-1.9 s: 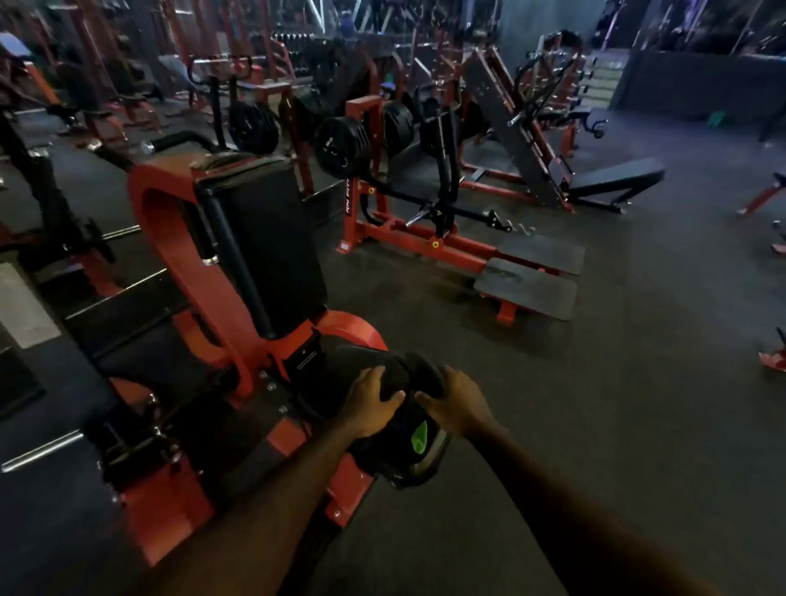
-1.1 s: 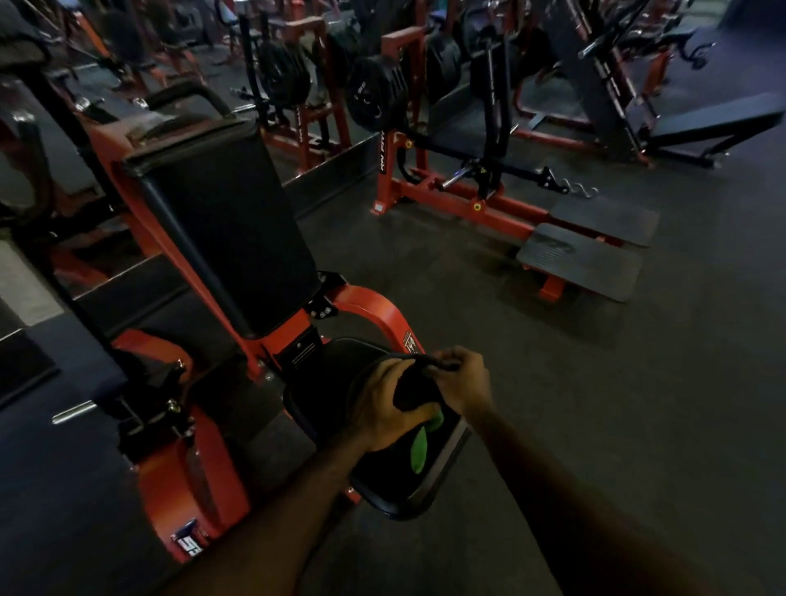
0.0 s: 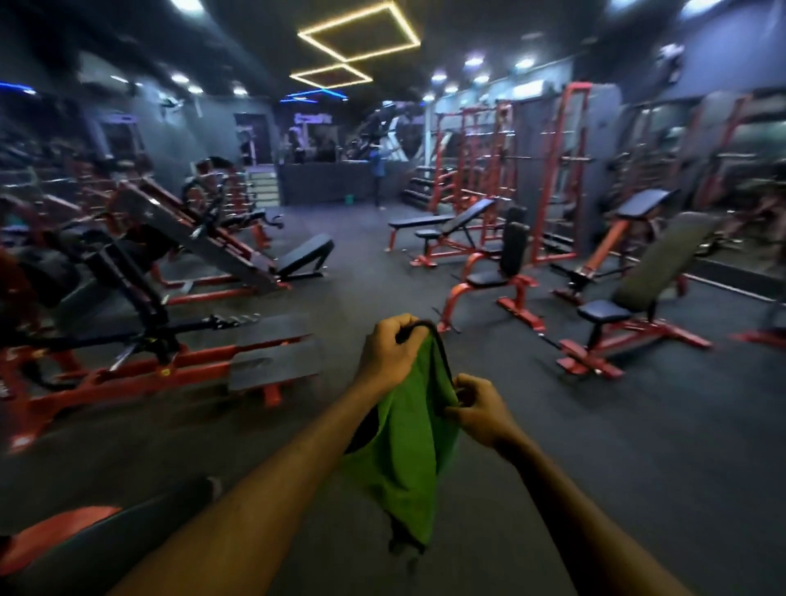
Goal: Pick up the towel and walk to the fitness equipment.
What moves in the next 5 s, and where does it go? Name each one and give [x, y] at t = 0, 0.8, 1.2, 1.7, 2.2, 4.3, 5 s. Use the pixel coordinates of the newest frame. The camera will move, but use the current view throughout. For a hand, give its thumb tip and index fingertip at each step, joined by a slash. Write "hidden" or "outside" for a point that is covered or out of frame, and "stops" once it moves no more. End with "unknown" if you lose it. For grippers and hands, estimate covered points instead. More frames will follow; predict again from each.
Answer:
green and black towel: [408, 436] outside outside outside outside [760, 217] [718, 215]
left hand: [426, 328]/[425, 342] [771, 381]/[750, 390] outside outside outside [756, 192]/[756, 201] [715, 201]/[708, 205]
right hand: [445, 420]/[445, 409] outside outside outside outside [761, 199]/[750, 204] [721, 209]/[721, 206]

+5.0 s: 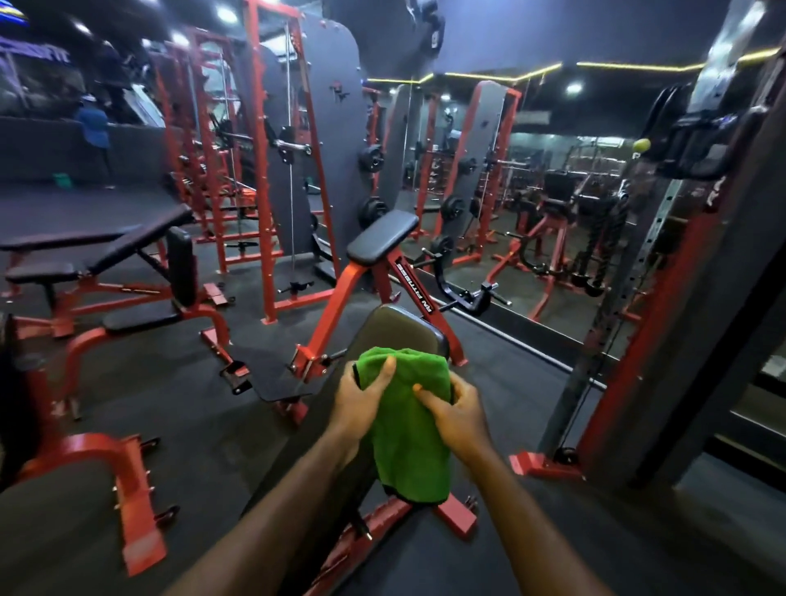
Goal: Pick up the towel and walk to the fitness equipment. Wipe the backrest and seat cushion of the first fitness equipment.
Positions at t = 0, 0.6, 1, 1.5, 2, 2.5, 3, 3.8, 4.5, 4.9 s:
green and black towel: [408, 421] [421, 340] [420, 342] [414, 346] [403, 337] [398, 321] [392, 322] [386, 320] [385, 338] [398, 348]
left hand: [395, 360]/[385, 362] [389, 328]/[378, 337] [370, 349]/[360, 347] [370, 343]/[351, 340] [369, 359]/[348, 351] [373, 352]/[354, 340] [366, 341]/[355, 336] [360, 344]/[355, 339] [350, 354]/[345, 351] [352, 350]/[348, 346]
right hand: [418, 393]/[420, 379] [419, 319]/[430, 308] [399, 347]/[412, 318] [400, 348]/[393, 324] [395, 331]/[395, 309] [379, 321]/[400, 300] [372, 331]/[374, 311] [370, 321]/[372, 311] [377, 346]/[370, 330] [400, 360]/[384, 342]

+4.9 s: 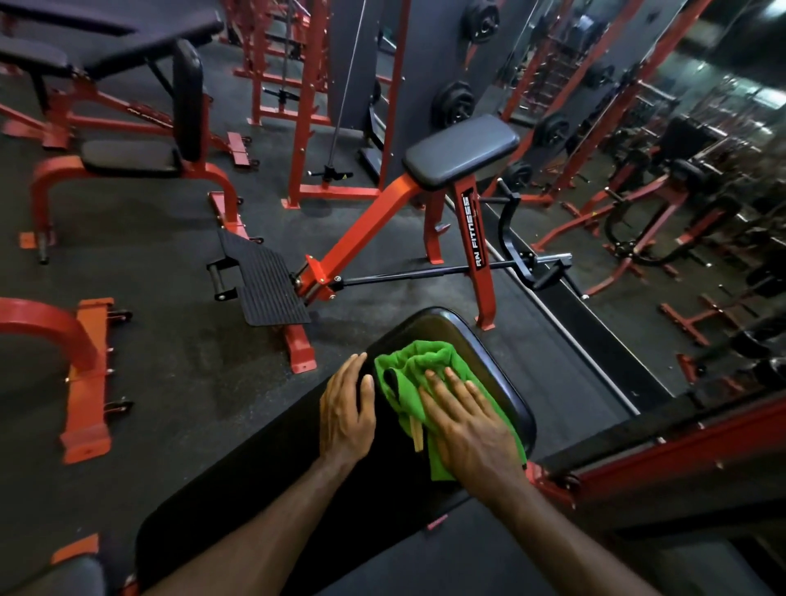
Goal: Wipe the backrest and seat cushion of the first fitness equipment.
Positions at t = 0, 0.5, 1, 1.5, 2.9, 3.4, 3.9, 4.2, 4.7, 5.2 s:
green and black towel: [445, 404] [487, 411] [501, 428] [501, 419] [410, 434] [408, 388] [382, 395] [369, 413] [359, 395] [357, 467]
left hand: [365, 378]/[363, 356] [433, 371]/[430, 341] [460, 383]/[461, 350] [465, 383]/[468, 349] [354, 420]/[349, 386] [333, 435]/[319, 397] [324, 444]/[296, 410] [335, 461]/[303, 431] [321, 491]/[284, 467] [292, 504]/[290, 493]
right hand: [441, 426]/[424, 384] [489, 446]/[488, 400] [461, 454]/[501, 421] [498, 400]/[535, 385] [395, 447]/[383, 402] [391, 400]/[388, 359] [369, 410]/[353, 381] [353, 431]/[328, 403] [338, 409]/[322, 379] [337, 500]/[307, 469]

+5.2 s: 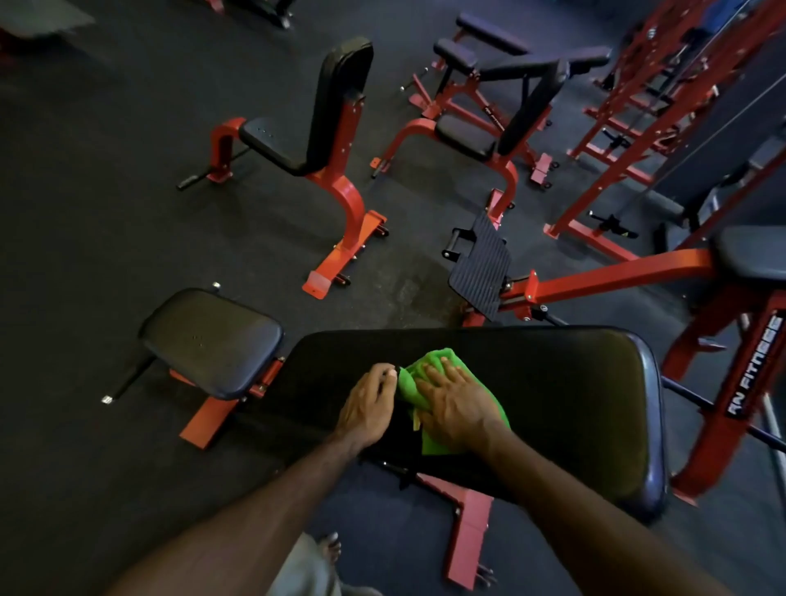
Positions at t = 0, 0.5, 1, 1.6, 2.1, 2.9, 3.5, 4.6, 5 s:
green and black towel: [450, 399] [452, 408] [438, 435] [438, 409] [440, 358] [390, 344] [369, 342] [296, 385] [283, 391]
left hand: [392, 372]/[395, 371] [391, 373]/[395, 367] [389, 381]/[396, 379] [366, 395]/[369, 388] [362, 377]/[363, 362] [330, 368]/[327, 356] [312, 387]/[307, 376] [258, 391]/[256, 382] [238, 393]/[240, 393]
right hand: [419, 401]/[417, 367] [426, 402]/[428, 370] [427, 442]/[428, 424] [411, 415]/[419, 380] [427, 355]/[439, 322] [373, 337]/[383, 323] [353, 338]/[361, 324] [276, 392]/[272, 373] [262, 393]/[265, 385]

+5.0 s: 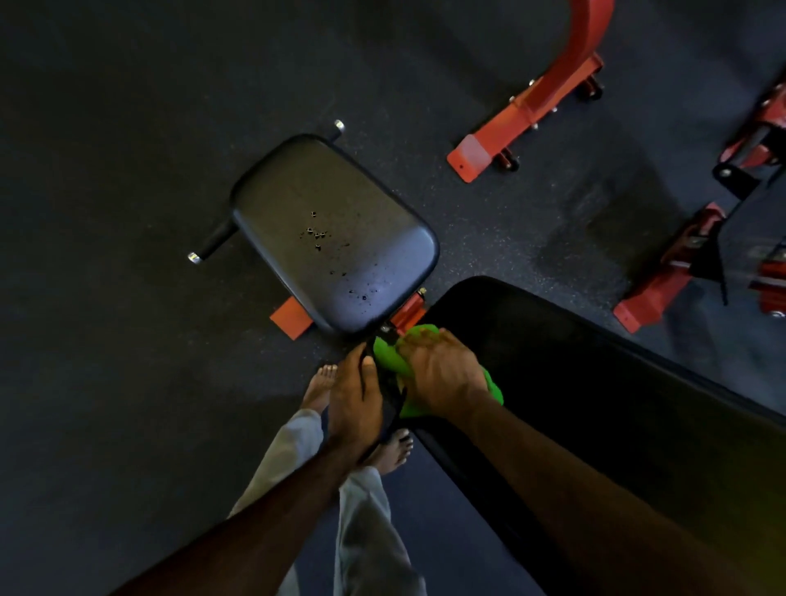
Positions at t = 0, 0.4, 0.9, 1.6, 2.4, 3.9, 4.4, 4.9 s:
green and black towel: [430, 370] [425, 342] [437, 344] [515, 296] [651, 363] hidden outside outside
left hand: [367, 362]/[365, 351] [363, 348]/[360, 344] [377, 338]/[378, 324] [445, 353]/[427, 329] [607, 370]/[580, 337] unknown
right hand: [399, 367]/[401, 343] [398, 346]/[412, 324] [403, 362]/[407, 329] [502, 308]/[519, 286] [640, 372]/[667, 381] unknown

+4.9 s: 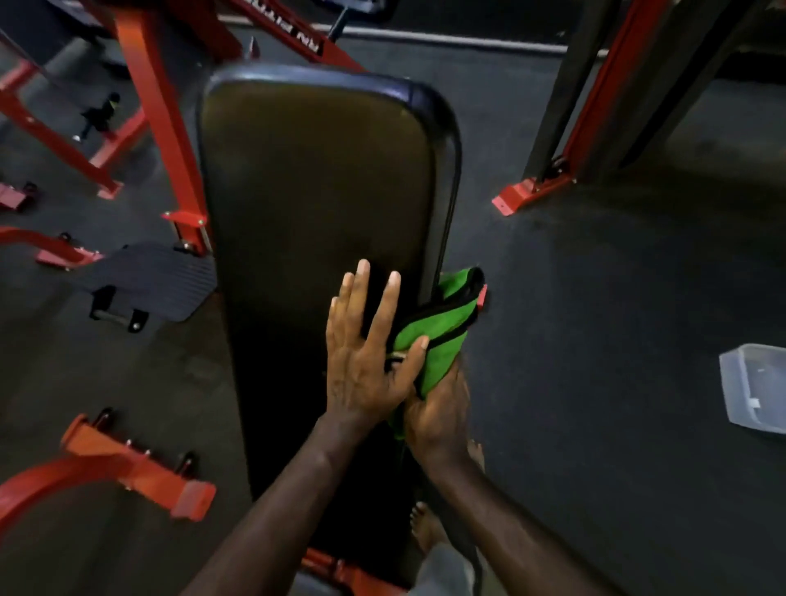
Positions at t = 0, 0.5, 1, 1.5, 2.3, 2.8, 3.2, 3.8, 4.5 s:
green and black towel: [434, 342] [421, 405] [411, 420] [436, 296] [325, 241] [313, 283] [297, 287] [286, 307] [300, 369]
left hand: [420, 335]/[385, 276] [404, 399]/[340, 362] [367, 439]/[312, 412] [364, 409]/[308, 379] [341, 376]/[292, 358] [318, 369]/[269, 356] [321, 368]/[269, 357] [319, 371]/[271, 359] [289, 430]/[260, 423]
right hand: [404, 359]/[430, 339] [400, 417]/[411, 391] [390, 434]/[410, 404] [448, 319]/[435, 264] [347, 276]/[281, 246] [316, 331]/[261, 316] [308, 327]/[256, 317] [296, 348]/[247, 338] [300, 407]/[271, 401]

